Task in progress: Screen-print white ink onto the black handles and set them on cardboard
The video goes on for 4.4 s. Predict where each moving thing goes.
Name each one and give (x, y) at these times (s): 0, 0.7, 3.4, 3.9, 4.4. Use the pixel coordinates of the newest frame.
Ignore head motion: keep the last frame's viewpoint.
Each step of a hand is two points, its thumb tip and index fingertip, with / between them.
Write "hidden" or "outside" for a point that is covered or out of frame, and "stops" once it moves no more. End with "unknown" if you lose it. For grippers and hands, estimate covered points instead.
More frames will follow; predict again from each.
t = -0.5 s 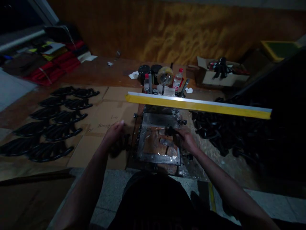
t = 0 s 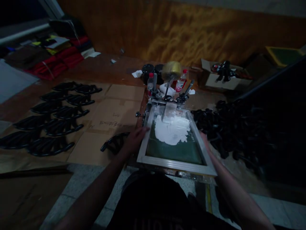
aluminium screen-printing frame with yellow edge: (173, 139) (168, 138) (174, 138) (196, 118) (175, 136)
small ink squeegee: (170, 112) (166, 139) (171, 111) stops
left hand: (146, 129)/(149, 128) (148, 139)/(147, 133) (142, 128)/(148, 130) (143, 103)/(152, 105) (143, 127)/(149, 129)
right hand: (188, 133)/(185, 128) (171, 143)/(166, 143) (218, 175)/(205, 162) (158, 144)/(156, 133) (193, 128)/(190, 133)

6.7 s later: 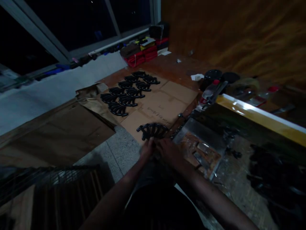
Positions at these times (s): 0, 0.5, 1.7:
fanned bunch of black handles: (153, 130) (147, 124) (150, 108)
right hand: (160, 145)/(159, 144) (151, 132)/(155, 131) (171, 116)/(173, 112)

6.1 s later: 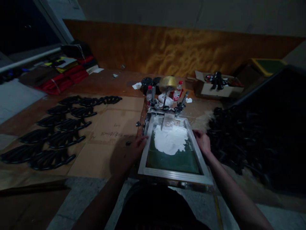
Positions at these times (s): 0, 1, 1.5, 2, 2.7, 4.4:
aluminium screen-printing frame with yellow edge: (172, 146) (168, 146) (193, 123) (189, 120) (189, 120) (171, 147)
small ink squeegee: (169, 121) (164, 149) (169, 104) stops
black T-shaped handle: hidden hidden (165, 145) (159, 145) (125, 141) hidden
left hand: (145, 139)/(148, 137) (147, 146)/(147, 140) (139, 113)/(148, 114) unknown
right hand: (188, 132)/(186, 131) (166, 151)/(161, 147) (186, 129)/(187, 135) (161, 155)/(160, 158) (192, 149)/(196, 150) (189, 131)/(188, 127)

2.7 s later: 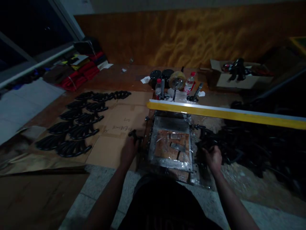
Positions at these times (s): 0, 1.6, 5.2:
aluminium screen-printing frame with yellow edge: (220, 113) (181, 143) (178, 142)
left hand: (140, 142)/(136, 142) (155, 138)/(158, 134) (158, 144)/(155, 136)
right hand: (204, 146)/(207, 148) (201, 127)/(201, 123) unknown

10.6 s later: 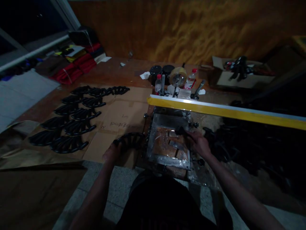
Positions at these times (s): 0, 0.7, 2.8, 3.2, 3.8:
aluminium screen-printing frame with yellow edge: (220, 110) (220, 110) (222, 117) (180, 139) (176, 139)
small ink squeegee: (184, 94) (184, 94) (184, 94) (184, 94) (175, 145)
fanned bunch of black handles: (129, 140) (127, 140) (116, 99) stops
black T-shaped handle: (184, 133) (166, 139) (171, 139) (159, 141) (139, 145)
left hand: (121, 143)/(118, 144) (132, 148)/(129, 142) (149, 104)/(155, 104) (154, 134)/(156, 131) (155, 141)/(155, 135)
right hand: (190, 137)/(186, 130) (166, 144)/(163, 141) (164, 152)/(162, 141) (209, 129)/(206, 126) (180, 147)/(175, 147)

